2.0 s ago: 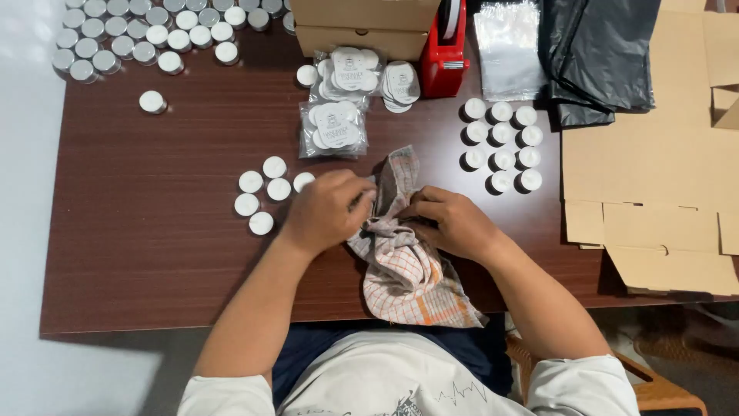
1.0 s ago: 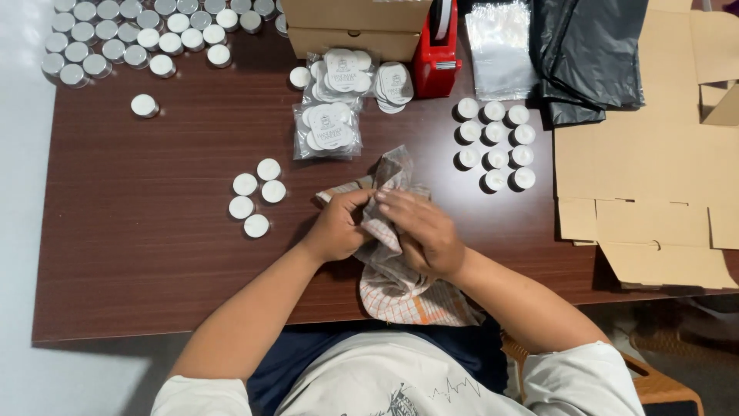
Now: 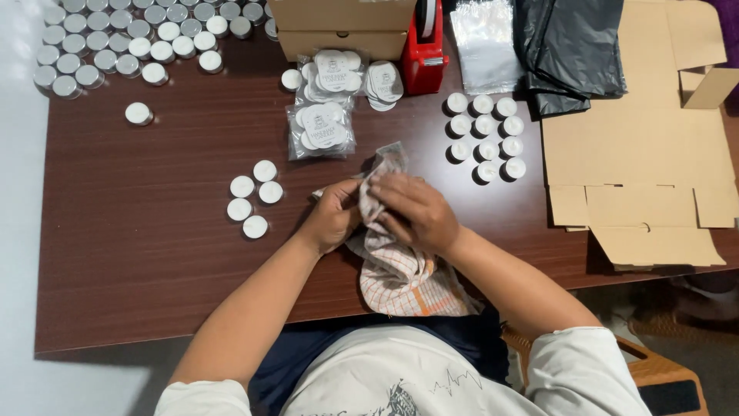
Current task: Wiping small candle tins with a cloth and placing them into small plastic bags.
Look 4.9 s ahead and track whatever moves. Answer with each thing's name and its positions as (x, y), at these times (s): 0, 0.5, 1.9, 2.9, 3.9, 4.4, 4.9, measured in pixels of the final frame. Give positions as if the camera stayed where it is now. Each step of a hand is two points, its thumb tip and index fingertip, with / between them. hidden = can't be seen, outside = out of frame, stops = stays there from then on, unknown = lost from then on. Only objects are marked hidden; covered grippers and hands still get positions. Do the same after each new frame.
left hand: (383, 203)/(387, 186) (368, 190)/(372, 177) (378, 189)/(380, 181) (378, 193)/(386, 186) (378, 192)/(384, 184) (379, 194)/(382, 191) (376, 188)/(383, 183)
right hand: (376, 213)/(371, 191) (372, 224)/(371, 172) (363, 257)/(363, 179) (363, 246)/(366, 168) (365, 248)/(363, 177) (375, 244)/(375, 172) (376, 255)/(376, 178)

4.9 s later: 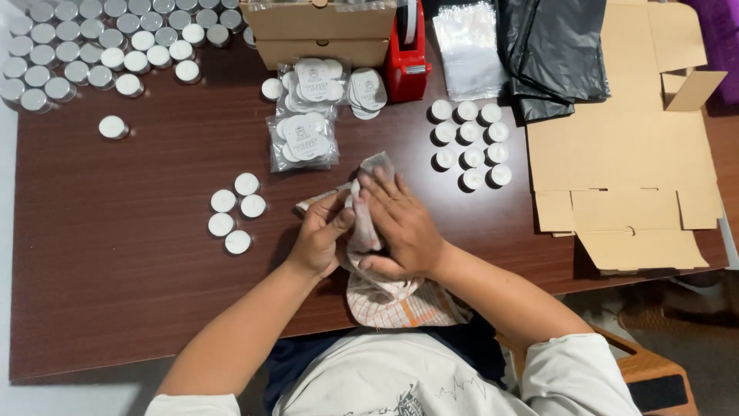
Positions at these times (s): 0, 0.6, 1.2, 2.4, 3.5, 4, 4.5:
small white candle tin: (350, 205) (353, 214) (356, 221) (367, 203) stops
left hand: (359, 202)/(367, 195) (360, 207)/(367, 203) (341, 211)/(371, 218) (368, 203)/(370, 180) (359, 202)/(366, 182) (366, 205)/(374, 189) (360, 200)/(372, 190)
right hand: (360, 270)/(359, 192) (372, 249)/(356, 202) (390, 214)/(376, 201) (387, 197)/(378, 192) (379, 218)/(371, 222) (382, 210)/(378, 209) (385, 209)/(378, 212)

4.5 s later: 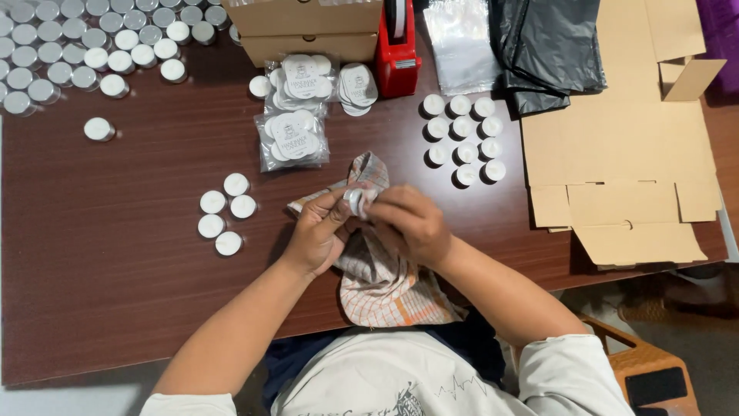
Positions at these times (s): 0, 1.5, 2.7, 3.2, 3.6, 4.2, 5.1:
small white candle tin: (356, 202) (361, 208) (376, 211) (445, 174) (437, 176) stops
small white candle tin: (236, 185) (236, 185) (236, 185) (236, 185) (236, 185) (235, 181) (355, 193)
left hand: (349, 199)/(361, 189) (358, 203)/(372, 194) (369, 206)/(377, 204) (389, 226)/(386, 203) (386, 223)/(388, 213) (243, 182)/(226, 165) (365, 213)/(366, 199)
right hand: (373, 208)/(366, 212) (378, 206)/(373, 207) (372, 221)/(366, 190) (450, 186)/(454, 172) (431, 183)/(434, 174) (375, 220)/(375, 216) (374, 208)/(361, 192)

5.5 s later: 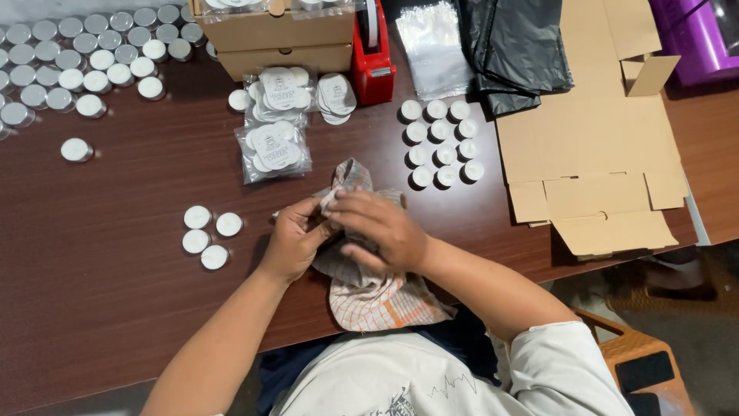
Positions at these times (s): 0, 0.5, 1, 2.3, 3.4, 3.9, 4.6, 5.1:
checked cloth: (367, 257) (366, 259) (362, 255) (357, 254) stops
left hand: (346, 215)/(347, 200) (338, 210)/(334, 180) (316, 197)/(322, 182) (328, 200)/(332, 194) (339, 207)/(341, 198) (349, 213)/(352, 206) (327, 208)/(331, 195) (330, 206)/(331, 201)
right hand: (340, 250)/(327, 216) (342, 242)/(326, 209) (329, 268)/(321, 201) (325, 293)/(320, 201) (327, 289)/(324, 199) (326, 270)/(329, 181) (335, 276)/(332, 195) (332, 287)/(328, 205)

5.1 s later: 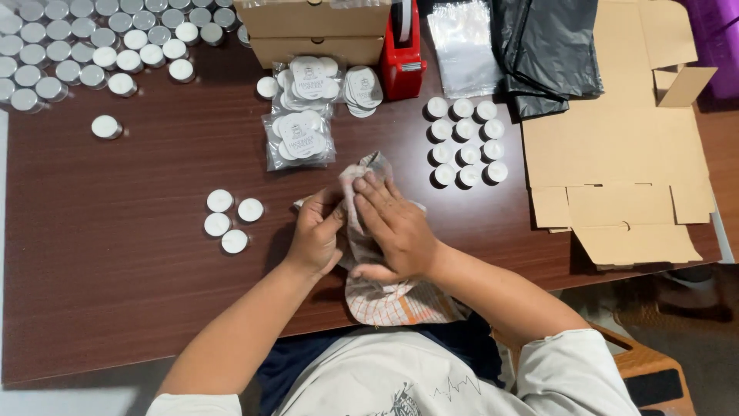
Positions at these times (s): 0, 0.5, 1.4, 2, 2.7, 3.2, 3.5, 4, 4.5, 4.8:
checked cloth: (376, 252) (376, 249) (377, 250) (381, 253) (383, 254) (383, 255) (392, 247) (392, 247) (392, 247) (383, 249)
small white candle tin: hidden hidden (351, 195) (353, 202) (343, 196) (352, 201) (377, 218) (499, 189) stops
left hand: (354, 198)/(355, 193) (368, 205)/(367, 199) (353, 196)/(358, 185) (346, 194)/(358, 190) (333, 191)/(346, 180) (340, 198)/(354, 182) (379, 216)/(385, 205) (402, 238)/(399, 213) (400, 236)/(401, 217) (373, 242)/(383, 234)
right hand: (351, 278)/(353, 196) (351, 281)/(354, 184) (355, 268)/(361, 184) (370, 225)/(356, 183) (369, 244)/(351, 207) (387, 238)/(372, 197) (374, 230)/(366, 207) (502, 199)/(504, 189) (463, 211)/(467, 189) (401, 232)/(392, 218)

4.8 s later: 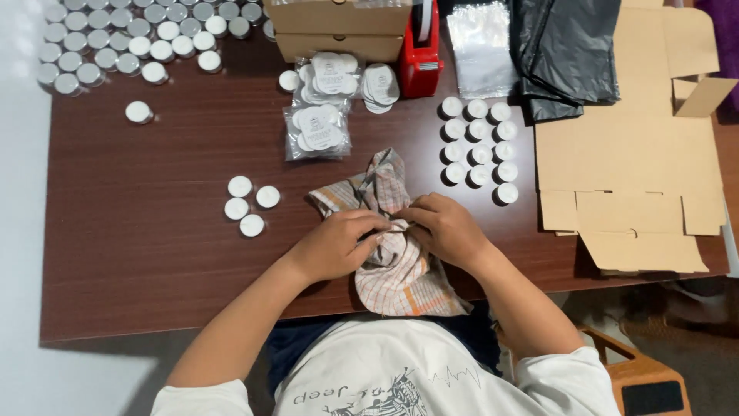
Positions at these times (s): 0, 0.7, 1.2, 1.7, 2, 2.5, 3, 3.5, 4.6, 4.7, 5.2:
checked cloth: (390, 240) (381, 234) (382, 224) (378, 225) (379, 222) (378, 224) (379, 230) stops
small white candle tin: (268, 196) (277, 188) (369, 218) (365, 209) (362, 204) hidden hidden hidden hidden hidden (371, 217)
left hand: (381, 234)/(391, 227) (278, 203)/(282, 180) (388, 232)/(378, 212) (381, 218)/(369, 212) (369, 209)/(364, 207) (370, 220)/(382, 216) (359, 221)/(377, 225) (363, 221)/(378, 231) (366, 219)/(380, 233) (362, 217)/(376, 233) (366, 219)/(377, 212)
right hand: (409, 226)/(401, 213) (411, 215)/(413, 178) (397, 231)/(394, 212) (389, 231)/(377, 204) (389, 240)/(373, 217) (391, 221)/(382, 207) (384, 222)/(381, 211) (385, 227)/(382, 216) (387, 248)/(373, 238) (385, 240)/(376, 231) (388, 225)/(382, 215)

